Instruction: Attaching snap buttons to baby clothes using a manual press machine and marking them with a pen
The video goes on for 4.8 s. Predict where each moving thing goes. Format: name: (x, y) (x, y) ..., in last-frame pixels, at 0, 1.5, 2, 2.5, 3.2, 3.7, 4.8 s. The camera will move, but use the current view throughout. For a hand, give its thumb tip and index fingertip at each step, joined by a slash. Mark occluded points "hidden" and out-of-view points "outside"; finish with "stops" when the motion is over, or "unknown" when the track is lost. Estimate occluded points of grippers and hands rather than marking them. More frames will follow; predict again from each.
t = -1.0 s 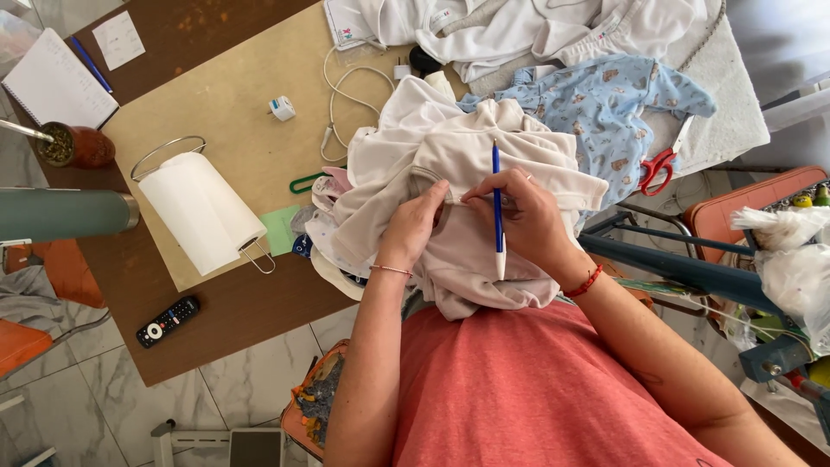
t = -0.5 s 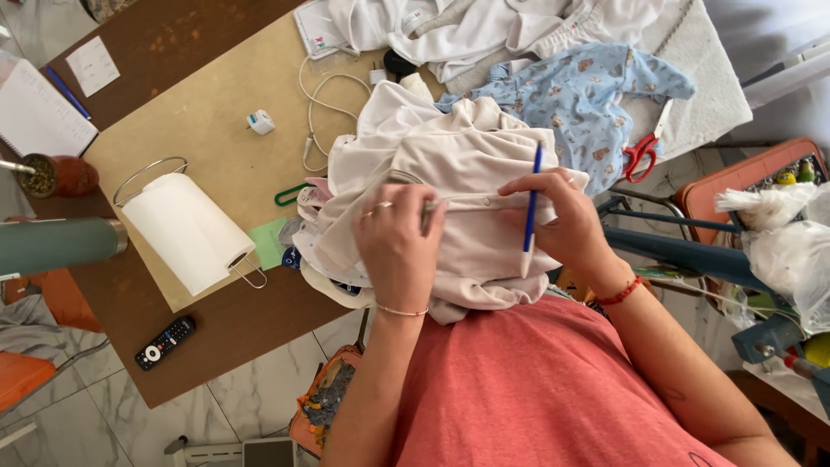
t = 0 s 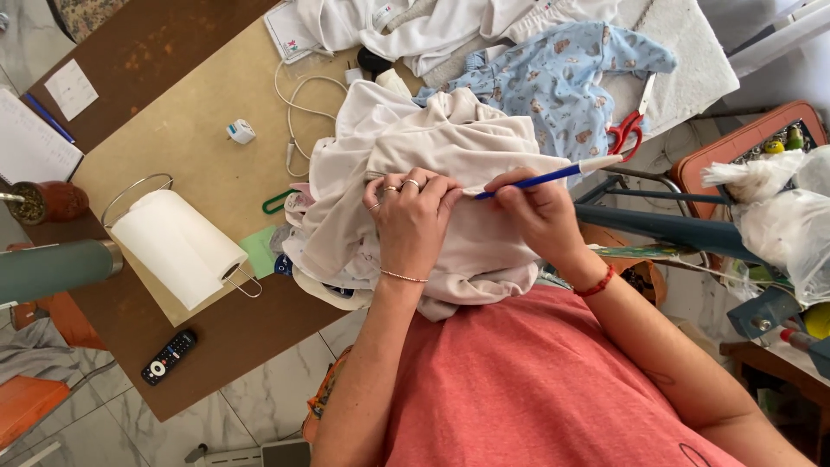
blue pen with white cap: (547, 178) (595, 179) (586, 179) (656, 187) (599, 203) (625, 209) (654, 214)
cream baby garment with snaps: (425, 205) (455, 192) (458, 191) (465, 191) (471, 194) (474, 196) (466, 197)
left hand: (465, 189)/(452, 189) (518, 180)/(511, 177) (518, 180)/(513, 179) (528, 200)/(534, 187) (542, 194)/(552, 178) (553, 190)/(560, 177) (549, 181)/(544, 179)
right hand: (504, 183)/(488, 185) (552, 179)/(541, 179) (544, 178)/(534, 179) (630, 162)/(612, 155) (554, 195)/(569, 177) (578, 193)/(597, 183) (631, 169)/(619, 153)

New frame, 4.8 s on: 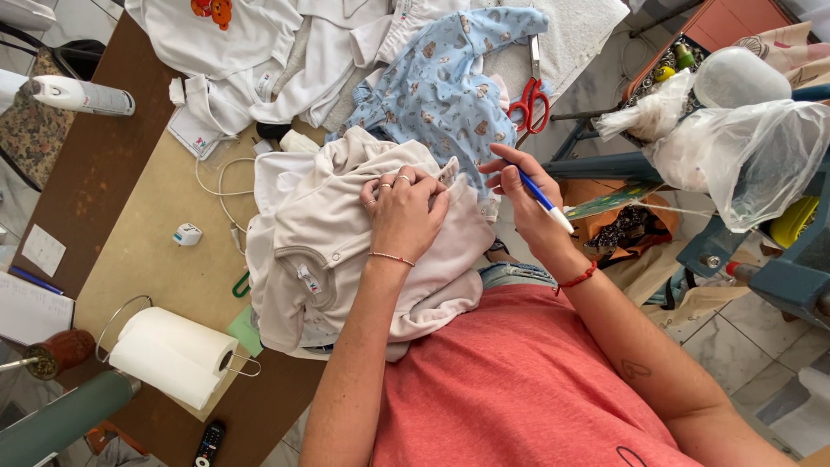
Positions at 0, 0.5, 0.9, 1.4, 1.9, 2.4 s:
blue pen with white cap: (542, 198) (507, 195) (541, 174) (519, 178) (512, 180) (562, 153)
left hand: (444, 195)/(442, 193) (444, 200)/(438, 169) (444, 195)/(441, 189) (440, 191)/(437, 190) (440, 190)/(438, 191) (430, 177)/(427, 176)
right hand: (500, 165)/(491, 149) (466, 190)/(475, 158) (501, 167)/(484, 170) (478, 176)/(475, 184) (472, 179)/(470, 187) (519, 147)/(512, 155)

